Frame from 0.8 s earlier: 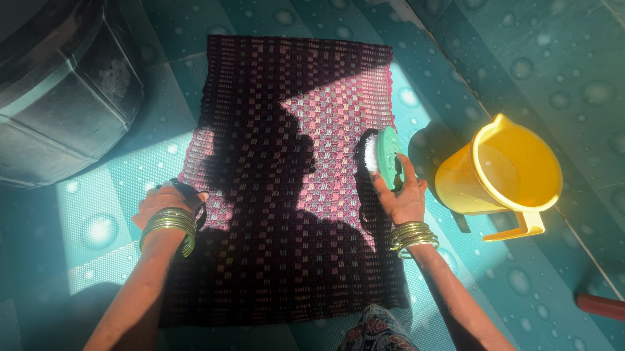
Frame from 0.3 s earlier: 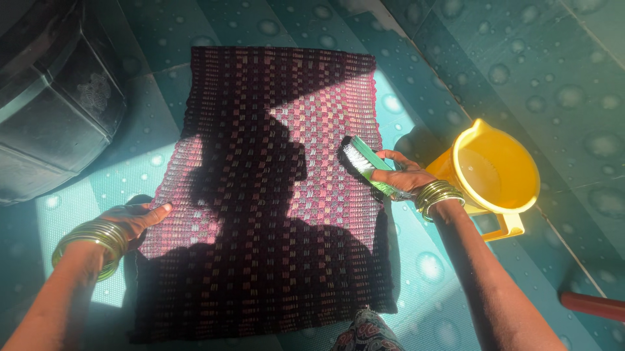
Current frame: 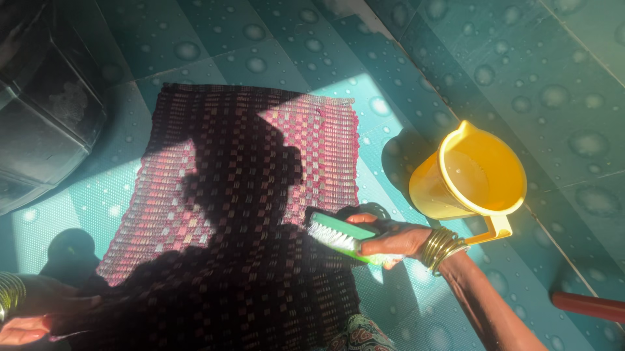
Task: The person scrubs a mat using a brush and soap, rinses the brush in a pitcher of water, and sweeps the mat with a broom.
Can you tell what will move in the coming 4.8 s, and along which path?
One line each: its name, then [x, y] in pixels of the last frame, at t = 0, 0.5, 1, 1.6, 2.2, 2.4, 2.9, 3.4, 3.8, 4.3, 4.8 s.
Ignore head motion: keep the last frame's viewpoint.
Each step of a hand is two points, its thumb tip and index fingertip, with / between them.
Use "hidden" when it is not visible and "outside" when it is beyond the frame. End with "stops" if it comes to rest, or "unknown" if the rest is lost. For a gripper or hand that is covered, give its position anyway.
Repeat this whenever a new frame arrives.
green scrub brush: [340, 234] [513, 183] [459, 184] [455, 196] [514, 166] [477, 131] [300, 172] [302, 174] [302, 176] [263, 216] [266, 198]
pink woven mat: [239, 222] [236, 222] [231, 213] stops
green soap bar: [371, 256] [509, 203] [448, 187] [470, 183] [496, 177] hidden hidden hidden hidden hidden hidden
left hand: [131, 235]/[106, 230] [260, 215]/[238, 176] [436, 205]/[462, 163] [435, 208]/[473, 166] [240, 211]/[199, 180] [246, 207]/[207, 175] [242, 181]/[233, 148] [281, 289]/[283, 279] [263, 266]/[277, 259] [261, 249]/[211, 187] [264, 249]/[219, 186]
right hand: [360, 252]/[345, 223] [530, 195]/[544, 175] [445, 192]/[468, 180] [453, 206]/[456, 184] [507, 193]/[517, 148] [470, 161]/[483, 118] [303, 202]/[296, 167] [303, 202]/[297, 165] [305, 208]/[301, 169] [268, 249]/[248, 218] [269, 224]/[249, 198]

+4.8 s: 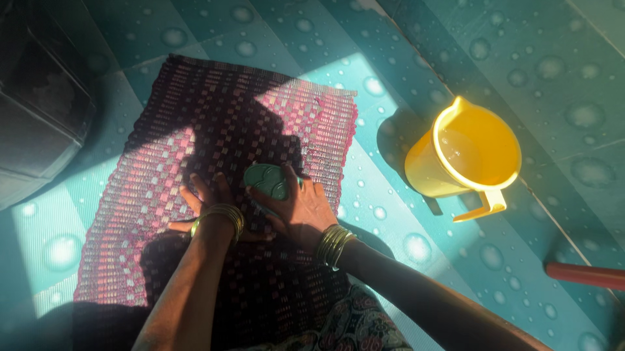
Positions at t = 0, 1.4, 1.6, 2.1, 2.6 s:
green scrub brush: [269, 184] [330, 104] [251, 176] [303, 147] [309, 151]
pink woven mat: [227, 200] [227, 200] [227, 200] [229, 215] [233, 257]
left hand: [270, 235]/[218, 175] [265, 252]/[219, 183] [271, 255]/[219, 184] [268, 255]/[223, 185] [302, 259]/[261, 231]
right hand: [273, 210]/[250, 185] [320, 119]/[316, 93] [248, 203]/[230, 177] [300, 174]/[292, 141] [303, 170]/[297, 136]

